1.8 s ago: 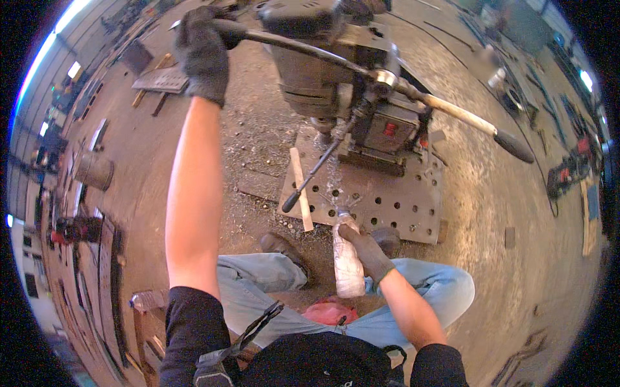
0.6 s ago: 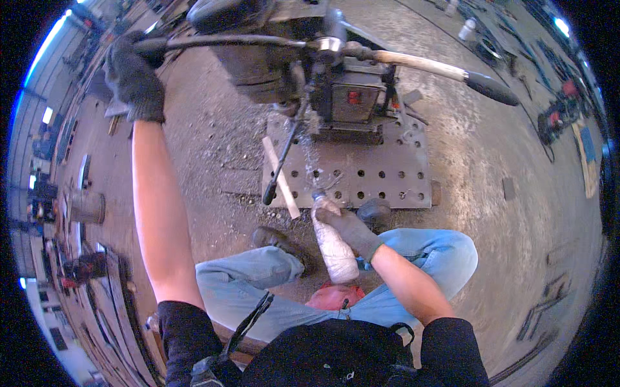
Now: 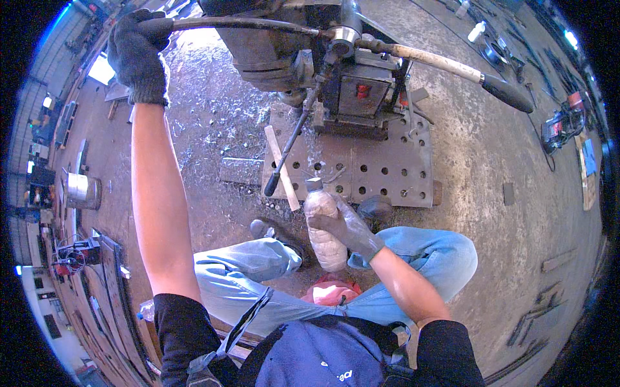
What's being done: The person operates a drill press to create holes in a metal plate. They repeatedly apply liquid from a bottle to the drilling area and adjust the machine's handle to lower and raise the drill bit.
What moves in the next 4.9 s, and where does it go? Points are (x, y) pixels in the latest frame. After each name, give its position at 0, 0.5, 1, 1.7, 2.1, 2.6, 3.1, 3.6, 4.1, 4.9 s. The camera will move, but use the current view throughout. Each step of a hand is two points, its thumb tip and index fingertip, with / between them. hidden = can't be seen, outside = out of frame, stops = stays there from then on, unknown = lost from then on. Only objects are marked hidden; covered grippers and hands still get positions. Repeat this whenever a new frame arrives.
three-spoke drill press feed handle: (342, 42) (337, 38) (336, 38) (329, 45) (324, 46) (328, 46) (332, 38) (335, 36) stops
left hand: (147, 16)/(159, 15) (150, 26)/(152, 15) (135, 24)/(150, 24) (128, 40)/(146, 34) (129, 42)/(147, 37) (126, 40)/(146, 31) (135, 35)/(144, 29) (142, 36)/(144, 26) (134, 30)/(148, 25) (130, 32)/(149, 24)
right hand: (312, 220)/(319, 198) (319, 209)/(319, 209) (307, 221)/(320, 198) (320, 207)/(319, 218) (307, 213)/(321, 195) (313, 209)/(317, 198) (317, 211)/(315, 208) (320, 206)/(320, 212) (319, 207)/(321, 212) (317, 209)/(319, 204)

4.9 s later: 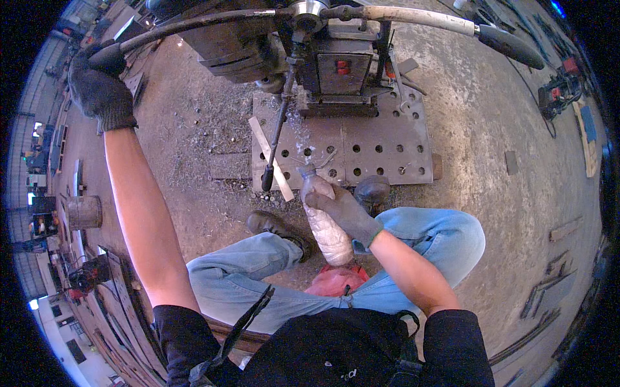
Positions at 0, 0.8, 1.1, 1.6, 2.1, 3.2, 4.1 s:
plastic bottle of milky coolant: (325, 219) (318, 208) (324, 215) (327, 215) (329, 218) (327, 219) (337, 220)
right hand: (308, 200)/(312, 194) (304, 210)/(319, 184) (306, 204)/(319, 187) (312, 196)/(318, 189) (311, 199)/(316, 191) (312, 198)/(316, 194) (321, 195)/(326, 200)

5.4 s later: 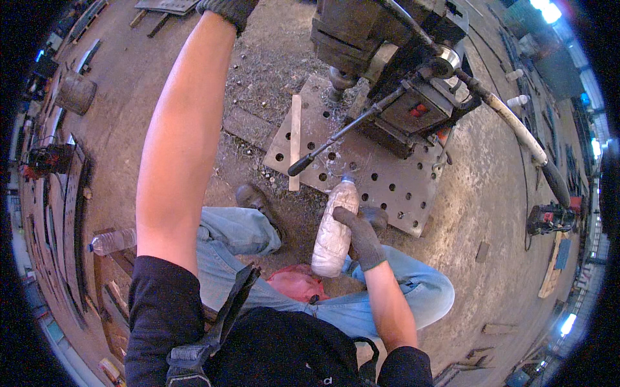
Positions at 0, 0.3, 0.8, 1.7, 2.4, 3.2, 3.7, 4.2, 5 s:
right hand: (338, 208)/(332, 207) (337, 206)/(333, 212) (334, 207)/(332, 208) (335, 206)/(338, 196) (334, 205)/(335, 201) (337, 202)/(331, 206) (335, 203)/(332, 209) (336, 204)/(336, 203) (337, 205)/(338, 207)

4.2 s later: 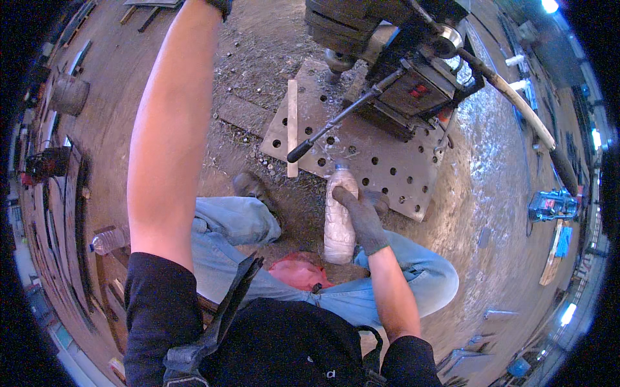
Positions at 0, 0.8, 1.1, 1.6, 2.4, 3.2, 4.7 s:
plastic bottle of milky coolant: (340, 215) (342, 217) (340, 214) (341, 217) (340, 207) (339, 217) (507, 254)
three-spoke drill press feed handle: (446, 43) (443, 42) (445, 43) (444, 43) (446, 44) (448, 40) (465, 50)
right hand: (336, 190)/(336, 188) (338, 190)/(338, 192) (339, 192)/(340, 188) (338, 191)/(339, 188) (339, 190)/(347, 181) (336, 188)/(333, 188) (521, 256)/(526, 258)

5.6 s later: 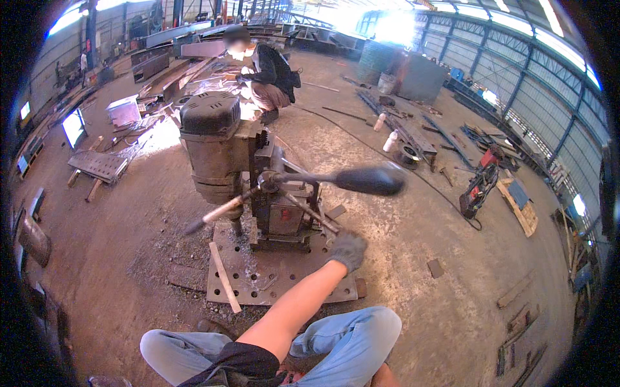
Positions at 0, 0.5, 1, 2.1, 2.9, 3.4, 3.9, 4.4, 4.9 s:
three-spoke drill press feed handle: (268, 181) (267, 186) (267, 182) (267, 181) (270, 183) (264, 178) (266, 181) (270, 182) (288, 175)
left hand: (358, 250)/(358, 245) (309, 260)/(306, 256) (306, 263)/(306, 258) (172, 218)/(177, 212) (144, 210)/(149, 196) (142, 248)/(147, 249) (168, 263)/(169, 266) (201, 275)/(197, 272) (220, 284)/(216, 285)
right hand: (386, 349)/(394, 349) (392, 336)/(396, 336) (403, 236)/(416, 215) (289, 294)/(298, 290) (357, 182)/(377, 171) (340, 225)/(353, 226) (340, 225)/(351, 220) (335, 235)/(346, 231) (341, 232)/(350, 226)

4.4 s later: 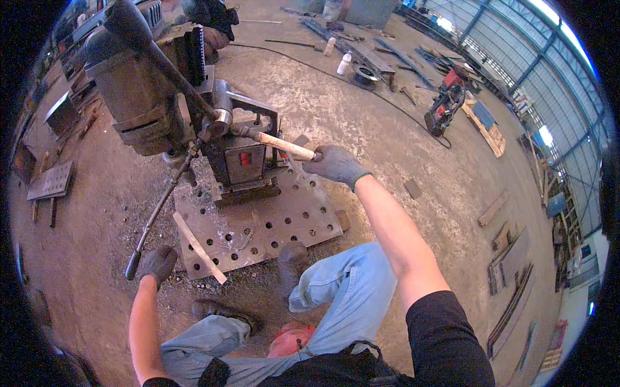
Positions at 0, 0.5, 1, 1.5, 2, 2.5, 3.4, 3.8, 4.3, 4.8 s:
three-spoke drill press feed handle: (217, 123) (236, 110) (238, 107) (245, 107) (246, 110) (248, 110) (250, 111) (243, 110) (246, 109) (237, 110)
flat wooden stick: (200, 248) (196, 247) (192, 242) (192, 233) (203, 225) (159, 232) (205, 217) (147, 240) (171, 235) (200, 238)
left hand: (173, 253)/(169, 251) (195, 255)/(192, 258) (212, 265)/(202, 264) (198, 257)/(194, 257) (198, 251)/(196, 250) (169, 237)/(169, 243) (203, 243)/(201, 247) (163, 254)/(162, 258) (179, 246)/(179, 250) (229, 255)/(224, 243)

